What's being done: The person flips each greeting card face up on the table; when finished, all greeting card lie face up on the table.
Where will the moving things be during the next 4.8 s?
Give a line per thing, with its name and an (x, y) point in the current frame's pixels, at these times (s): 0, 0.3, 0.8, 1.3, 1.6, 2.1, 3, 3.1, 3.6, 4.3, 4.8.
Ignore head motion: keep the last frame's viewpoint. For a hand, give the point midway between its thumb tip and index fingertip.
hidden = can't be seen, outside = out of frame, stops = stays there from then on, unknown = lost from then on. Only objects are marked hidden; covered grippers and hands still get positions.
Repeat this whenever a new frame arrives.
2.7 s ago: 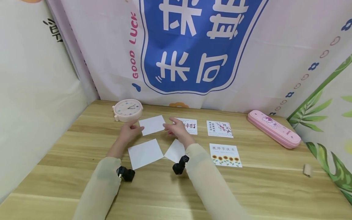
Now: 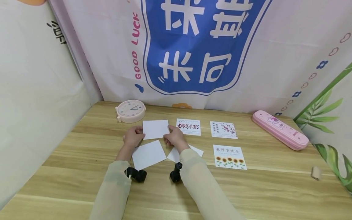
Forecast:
left hand: (139, 131) (140, 132) (144, 135) (142, 131) (140, 131) (139, 129) (135, 126) (136, 125) (134, 122) (138, 128) (138, 128)
right hand: (161, 131) (162, 131) (162, 131) (161, 131) (161, 131) (162, 128) (161, 125) (161, 124) (163, 123) stops

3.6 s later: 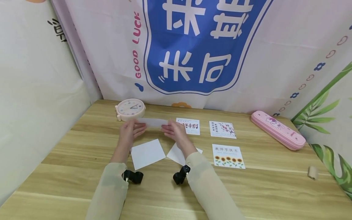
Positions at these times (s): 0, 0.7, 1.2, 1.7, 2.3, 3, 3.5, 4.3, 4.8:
left hand: (134, 120) (138, 127) (138, 126) (141, 128) (140, 128) (139, 128) (139, 127) (143, 120) (154, 126)
right hand: (163, 122) (163, 126) (163, 125) (161, 128) (160, 129) (160, 128) (160, 128) (168, 120) (181, 125)

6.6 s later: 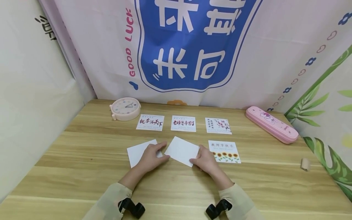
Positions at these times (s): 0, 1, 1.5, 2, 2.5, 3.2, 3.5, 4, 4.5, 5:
beige card with white back: (182, 151) (181, 152) (180, 152) (178, 150) (178, 146) (179, 145) (180, 144) (182, 145) (182, 149) (182, 150)
left hand: (163, 149) (162, 149) (162, 152) (160, 148) (160, 145) (161, 142) (160, 142) (164, 145) (166, 151) (167, 153)
right hand: (191, 152) (190, 152) (188, 153) (188, 149) (190, 146) (189, 145) (190, 144) (189, 148) (189, 152) (188, 153)

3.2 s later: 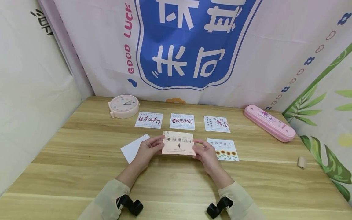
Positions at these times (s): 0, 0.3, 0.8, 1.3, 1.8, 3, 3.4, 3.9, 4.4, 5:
left hand: (160, 140) (159, 140) (163, 143) (165, 149) (166, 151) (167, 149) (168, 148) (168, 148) (163, 144) (132, 137)
right hand: (188, 143) (188, 142) (188, 146) (188, 150) (187, 151) (188, 151) (189, 151) (189, 150) (183, 140) (161, 134)

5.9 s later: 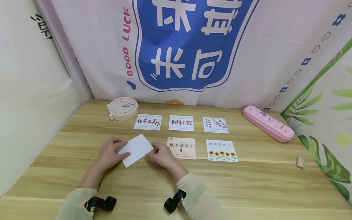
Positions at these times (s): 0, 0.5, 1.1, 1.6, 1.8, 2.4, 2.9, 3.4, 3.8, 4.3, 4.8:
white card with red calligraphy: (135, 150) (133, 147) (132, 147) (133, 147) (133, 146) (135, 144) (134, 144) (134, 139) (133, 142) (136, 144) (138, 144)
left hand: (123, 148) (117, 143) (116, 143) (118, 143) (119, 143) (116, 145) (116, 142) (115, 139) (115, 138) (120, 140) (123, 143)
right hand: (144, 154) (144, 156) (142, 149) (143, 150) (143, 149) (143, 150) (144, 148) (145, 141) (145, 140) (148, 139) (146, 145)

